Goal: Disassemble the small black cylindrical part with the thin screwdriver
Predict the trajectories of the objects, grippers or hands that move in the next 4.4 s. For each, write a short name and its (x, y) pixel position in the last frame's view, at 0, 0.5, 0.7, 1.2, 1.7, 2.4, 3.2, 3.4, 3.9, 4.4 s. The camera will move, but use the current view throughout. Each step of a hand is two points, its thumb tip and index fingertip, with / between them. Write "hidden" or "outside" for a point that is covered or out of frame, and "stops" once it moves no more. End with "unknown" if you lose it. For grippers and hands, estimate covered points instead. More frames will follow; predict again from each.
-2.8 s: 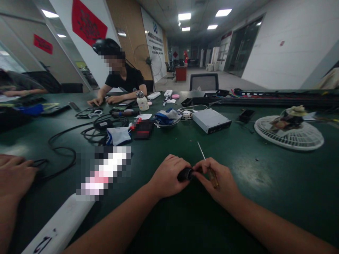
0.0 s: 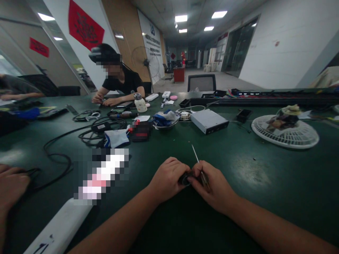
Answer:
thin screwdriver with amber handle: (201, 171) (201, 178) (202, 181) (203, 179) (204, 185) (205, 184) (204, 182) (206, 187) (202, 188) (201, 188)
small black cylindrical part: (184, 179) (179, 168) (179, 169) (180, 170) (180, 171) (180, 173) stops
left hand: (189, 179)/(190, 176) (183, 168)/(185, 163) (183, 169)/(186, 165) (183, 170)/(185, 166) (183, 170)/(185, 168) (185, 171)/(186, 170) (186, 172)/(186, 172) stops
right hand: (193, 180)/(196, 179) (200, 180)/(189, 183) (199, 180)/(192, 186) (198, 181)/(193, 187) (196, 182)/(193, 189) (197, 180)/(196, 189) (196, 181)/(193, 188) (196, 183)/(194, 191) (194, 188)/(190, 193) (194, 188)/(191, 194)

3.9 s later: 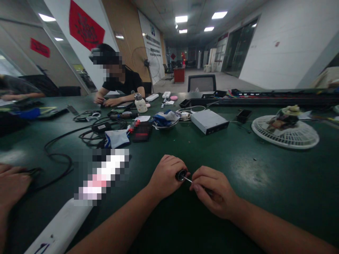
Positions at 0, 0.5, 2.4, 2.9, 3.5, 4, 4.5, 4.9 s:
thin screwdriver with amber handle: (202, 188) (202, 188) hidden hidden (195, 184) (205, 184) (206, 179) (203, 179)
small black cylindrical part: (181, 175) (180, 175) hidden hidden (177, 183) (180, 176) (181, 172) (180, 172)
left hand: (188, 173)/(186, 174) (188, 174)/(185, 174) (192, 181)/(187, 175) (187, 175)/(184, 183) (183, 190)/(176, 184) (185, 176)/(179, 174) (184, 168)/(178, 172) (183, 167)/(179, 172)

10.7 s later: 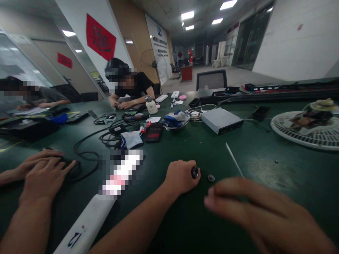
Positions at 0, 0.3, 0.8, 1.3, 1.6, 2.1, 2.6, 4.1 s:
thin screwdriver with amber handle: (241, 173) (223, 165) (217, 154) (215, 164) (214, 166) (213, 166) (210, 164) (215, 172)
small black cylindrical part: (194, 172) (195, 171) (193, 171) (193, 172) (193, 172) (194, 176) (190, 165) (193, 169)
left hand: (199, 170)/(193, 173) (198, 168)/(192, 172) (197, 169)/(193, 172) (196, 172)/(192, 174) (199, 175)/(192, 175) (198, 177)/(194, 177) (193, 165)/(192, 164) (199, 168)/(195, 170)
right hand: (226, 215)/(205, 206) (208, 177)/(207, 175) (206, 165)/(200, 165) (200, 168)/(199, 165) (199, 175)/(195, 173) (201, 174)/(198, 174) (226, 166)/(208, 166) (219, 164)/(214, 182)

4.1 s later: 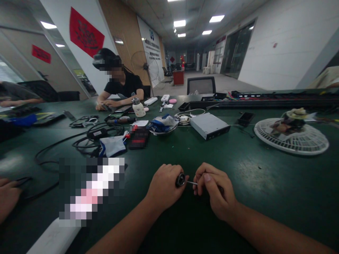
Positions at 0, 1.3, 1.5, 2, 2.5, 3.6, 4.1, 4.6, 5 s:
thin screwdriver with amber handle: (201, 185) (206, 173) (196, 174) (202, 171) (202, 172) (207, 169) (207, 172) (209, 171) (206, 170)
small black cylindrical part: (180, 180) (176, 173) (177, 172) (180, 176) (180, 177) (181, 175) (182, 179) (182, 178) (182, 176)
left hand: (186, 178)/(182, 180) (179, 173)/(177, 173) (176, 175)/(178, 170) (181, 178)/(182, 172) (183, 179)/(184, 173) (186, 176)/(184, 172) (190, 181)/(187, 174) (189, 180)/(187, 173) (183, 177)/(182, 172)
right hand: (206, 175)/(200, 197) (194, 172)/(189, 174) (192, 180)/(188, 180) (192, 181)/(194, 180) (193, 183)/(195, 181) (193, 174)/(201, 176) (193, 177)/(203, 180) (192, 177)/(206, 181) (193, 176)/(202, 179)

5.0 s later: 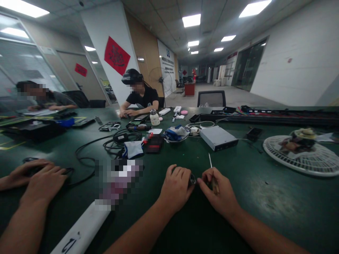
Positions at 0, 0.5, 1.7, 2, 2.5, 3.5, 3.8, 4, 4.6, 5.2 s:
thin screwdriver with amber handle: (213, 176) (214, 176) (210, 183) (211, 186) (213, 187) (209, 189) (209, 190) (211, 188) (211, 184) (212, 183)
left hand: (193, 182)/(192, 176) (157, 166)/(150, 165) (192, 180)/(195, 172) (192, 180)/(195, 172) (194, 180)/(194, 175) (191, 184)/(195, 181) (192, 182)/(192, 182) (190, 183)/(190, 179) (193, 183)/(194, 176) (192, 182)/(196, 174)
right hand: (202, 181)/(209, 183) (204, 177)/(211, 182) (219, 181)/(206, 192) (216, 180)/(204, 192) (211, 182)/(202, 192) (203, 183)/(199, 194) (201, 185)/(198, 198) (203, 182)/(201, 195) (206, 176)/(202, 189) (206, 175)/(204, 189)

